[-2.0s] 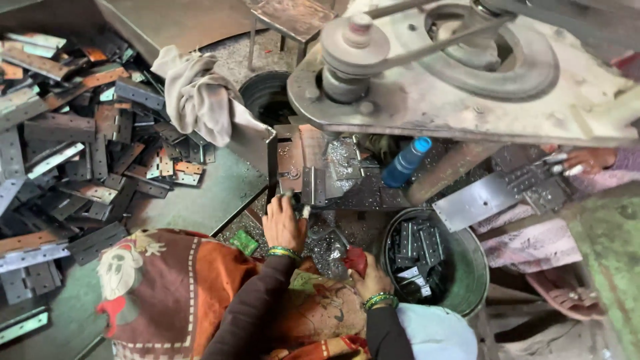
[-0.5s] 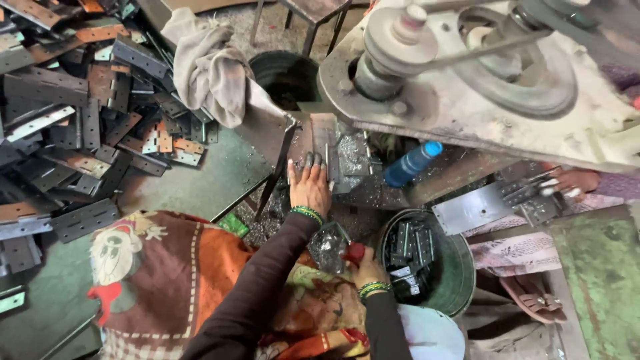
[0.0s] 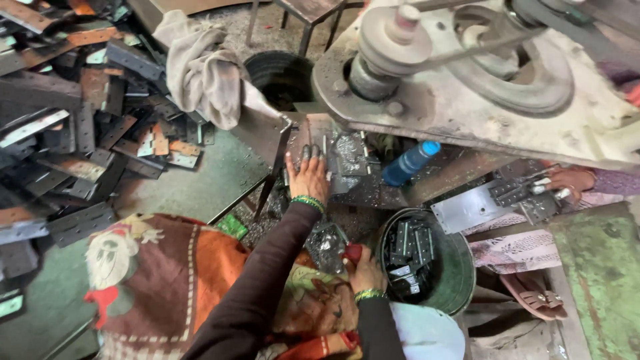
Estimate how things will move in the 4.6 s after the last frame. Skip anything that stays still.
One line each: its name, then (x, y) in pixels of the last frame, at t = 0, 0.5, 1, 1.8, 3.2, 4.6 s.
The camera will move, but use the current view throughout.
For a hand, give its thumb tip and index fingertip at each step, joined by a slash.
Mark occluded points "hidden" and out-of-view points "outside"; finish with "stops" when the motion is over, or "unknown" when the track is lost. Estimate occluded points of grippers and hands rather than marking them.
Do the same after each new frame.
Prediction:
crank handle with red grip: (353, 254) (351, 254) (359, 244) (346, 255) (358, 237) (350, 254)
dark steel hinge: (323, 153) (319, 147) (317, 133) hidden hidden hidden
gray steel hinge: hidden hidden hidden (330, 192) (324, 164) (323, 153)
left hand: (321, 179)/(320, 157) (313, 166)/(315, 149) (316, 156)/(318, 137) (317, 210)/(318, 189) (330, 184)/(315, 161) (317, 172)/(317, 154)
right hand: (345, 259)/(363, 246) (344, 260)/(361, 244) (353, 254)/(369, 241) (339, 263)/(356, 244) (353, 247)/(372, 237) (343, 264)/(360, 248)

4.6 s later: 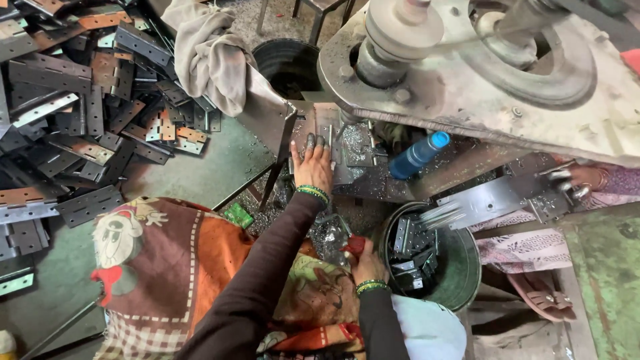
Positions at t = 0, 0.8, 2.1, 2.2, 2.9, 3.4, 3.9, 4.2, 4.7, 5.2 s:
copper and silver hinge: (190, 140) (190, 140) (190, 140) (190, 140) (191, 131) (304, 168) (327, 167) (331, 158) stops
left hand: (324, 162)/(324, 145) (322, 163)/(325, 143) (284, 175)/(282, 166) (252, 168)/(244, 155) (207, 136)/(206, 132) (300, 169)/(288, 160) (337, 183)/(322, 155) (337, 179)/(324, 152) stops

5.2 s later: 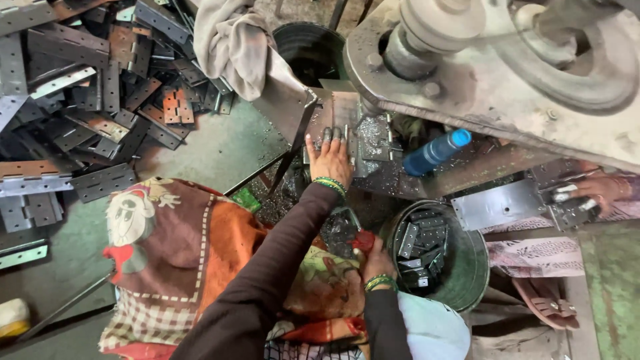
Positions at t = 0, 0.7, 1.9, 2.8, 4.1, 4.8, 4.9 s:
copper and silver hinge: (348, 144) (347, 135) (344, 119) hidden hidden hidden hidden
shiny steel hinge: hidden hidden hidden (352, 171) (351, 144) stops
left hand: (350, 165)/(341, 138) (339, 155)/(340, 136) (342, 137)/(339, 118) (335, 168)/(342, 167) (342, 165)/(337, 141) (340, 166)/(338, 143) (337, 168)/(338, 149)

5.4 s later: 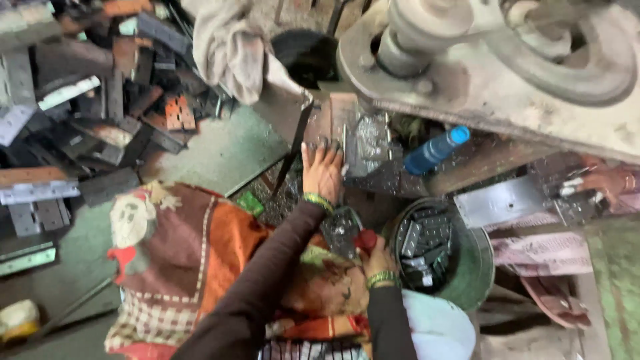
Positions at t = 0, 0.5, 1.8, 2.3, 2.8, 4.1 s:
shiny steel hinge: (346, 143) (347, 136) (344, 118) hidden hidden hidden
brownish steel hinge: (217, 105) (217, 105) (217, 105) (217, 105) (206, 101) (313, 157)
left hand: (338, 174)/(340, 152) (342, 156)/(339, 142) (341, 148)/(340, 132) (348, 158)/(341, 131) (225, 119)/(221, 102) (301, 159)/(303, 146)

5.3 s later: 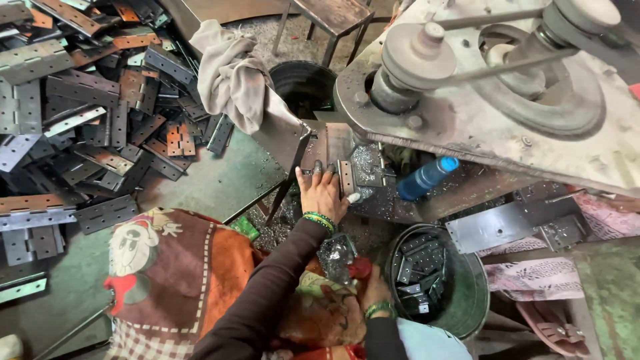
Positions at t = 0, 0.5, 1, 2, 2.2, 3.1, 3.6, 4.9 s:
crank handle with red grip: (360, 268) (374, 259) (376, 253) (365, 266) (373, 256) (361, 270) (366, 258) (367, 256)
brownish steel hinge: (345, 177) (345, 178) (344, 176) (342, 163) (341, 157) (337, 141) hidden hidden
gray steel hinge: hidden hidden hidden hidden hidden hidden (344, 190) (344, 176)
left hand: (345, 200)/(334, 177) (341, 199)/(335, 178) (347, 202)/(335, 174) (339, 183)/(336, 163) (336, 179)/(336, 162) (333, 165)/(335, 153) (337, 217)/(332, 188) (340, 202)/(329, 177)
right hand: (356, 275)/(372, 261) (365, 267)/(384, 258) (371, 264)/(389, 260) (357, 273)/(376, 260) (369, 269)/(386, 257) (350, 271)/(370, 261) (357, 265)/(375, 254) (358, 263)/(375, 250)

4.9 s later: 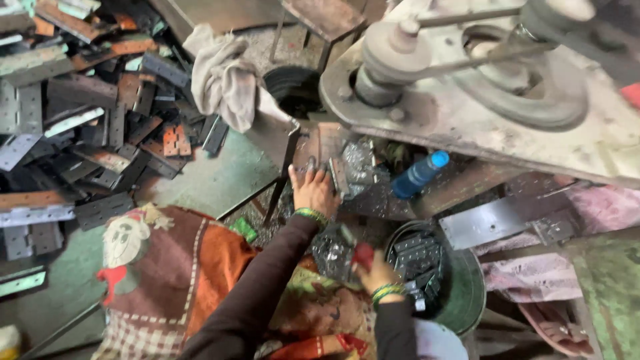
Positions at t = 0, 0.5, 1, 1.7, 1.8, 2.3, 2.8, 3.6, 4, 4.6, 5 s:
crank handle with red grip: (363, 256) (361, 265) (362, 266) (359, 266) (366, 259) (360, 267) (360, 265) (362, 261) (356, 265) (365, 273) (367, 272)
gray steel hinge: (339, 176) (338, 174) (337, 172) (334, 171) (335, 168) (335, 163) (334, 150) (331, 146) hidden hidden hidden
blue-gray folded hinge: (214, 135) (214, 135) (214, 135) (214, 135) (214, 135) (214, 135) (214, 135) (214, 135) (214, 135) (215, 131) (226, 140)
left hand: (335, 201)/(324, 178) (341, 193)/(330, 168) (342, 196)/(330, 170) (336, 193)/(329, 169) (335, 194)/(329, 167) (329, 180)/(331, 163) (333, 177)/(331, 157) (330, 177)/(332, 162) (329, 190)/(328, 168) (232, 153)/(218, 139) (233, 157)/(230, 153)
right hand: (354, 263)/(371, 250) (354, 273)/(373, 262) (352, 271)/(370, 261) (352, 277)/(371, 263) (360, 264)/(379, 252) (353, 276)/(371, 262) (350, 270)/(369, 258) (358, 270)/(374, 253) (349, 270)/(366, 255) (354, 278)/(374, 262) (355, 278)/(376, 262)

